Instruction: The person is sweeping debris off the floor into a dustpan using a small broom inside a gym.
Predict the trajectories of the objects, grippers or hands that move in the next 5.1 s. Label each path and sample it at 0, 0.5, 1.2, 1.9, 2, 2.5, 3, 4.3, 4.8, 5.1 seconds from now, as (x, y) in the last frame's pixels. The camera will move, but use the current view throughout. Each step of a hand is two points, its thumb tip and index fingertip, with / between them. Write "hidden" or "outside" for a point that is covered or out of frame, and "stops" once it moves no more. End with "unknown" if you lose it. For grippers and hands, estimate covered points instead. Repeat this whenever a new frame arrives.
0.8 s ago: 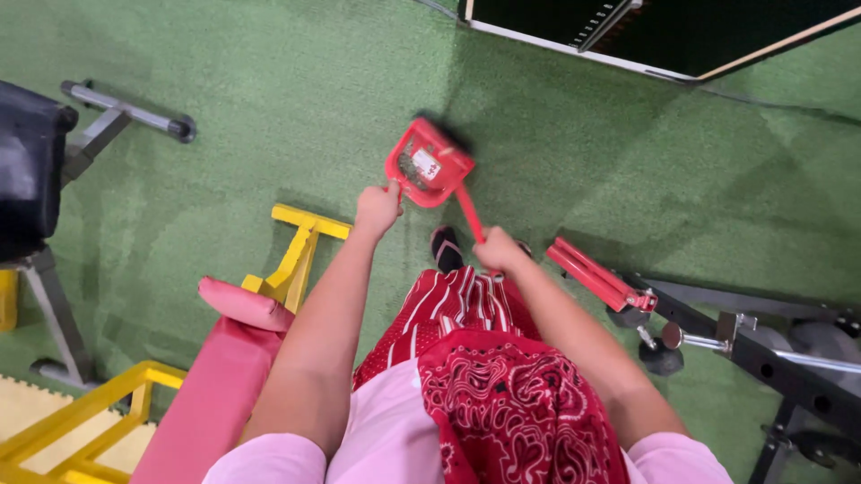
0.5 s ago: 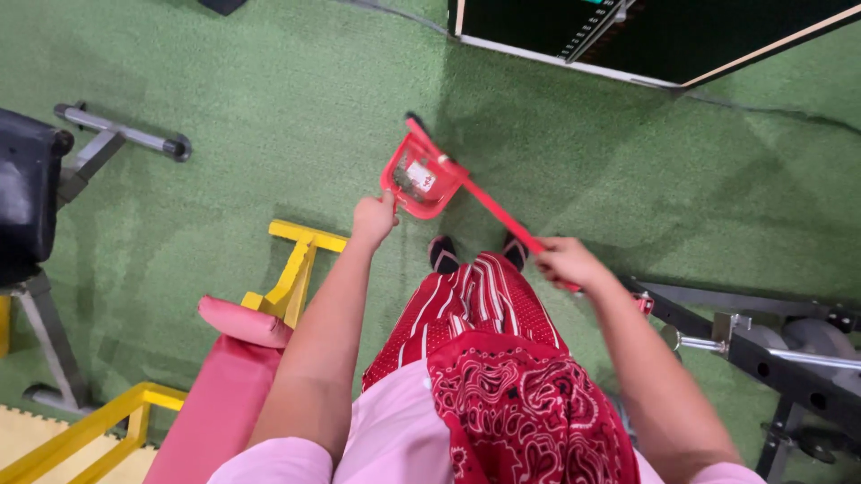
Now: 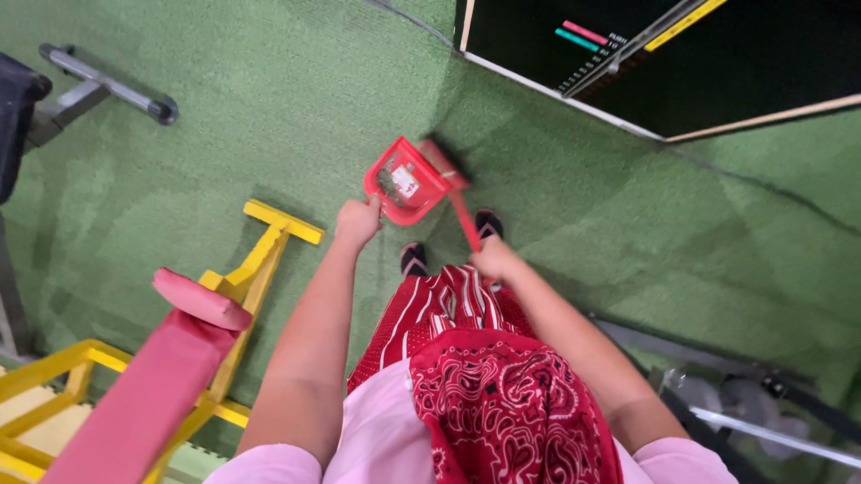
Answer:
red long-handled dustpan: (405, 183) (417, 177) (415, 176) (409, 177) (409, 177) (404, 189) (397, 196) (325, 241) (305, 244) (302, 247)
small red broom: (459, 207) (524, 137) (505, 144) (496, 155) (487, 168) (481, 96) (466, 179) (445, 144) (357, 256) (363, 238)
left hand: (377, 197)/(377, 220) (393, 193)/(392, 219) (397, 195)/(393, 218) (392, 200)/(399, 228) (393, 200)/(399, 227) (370, 232)/(383, 255) (376, 227)/(393, 247) (301, 280)/(323, 296) (295, 259)/(308, 277) (287, 266)/(307, 284)
right hand: (479, 259)/(484, 261) (566, 204)/(558, 204) (553, 211)/(544, 198) (531, 212)/(528, 214) (531, 220)/(529, 222) (531, 150)/(522, 142) (543, 205)/(526, 195) (485, 172)/(489, 172) (405, 278)/(403, 275) (426, 250)/(419, 243)

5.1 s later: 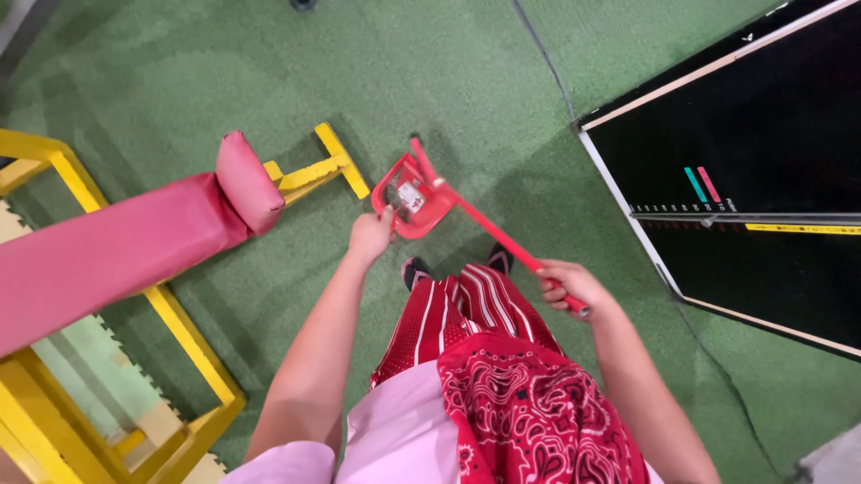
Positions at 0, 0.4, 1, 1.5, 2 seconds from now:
red long-handled dustpan: (412, 198) (458, 167) (486, 150) (491, 153) (475, 184)
small red broom: (487, 226) (606, 140) (563, 151) (562, 148) (554, 210)
left hand: (391, 206)/(391, 231) (423, 188)/(421, 215) (460, 170)/(453, 193) (458, 172)/(457, 200) (427, 200)/(424, 229)
right hand: (543, 270)/(531, 260) (609, 188)/(613, 190) (637, 197)/(620, 181) (566, 211)/(560, 204) (599, 285)/(593, 260)

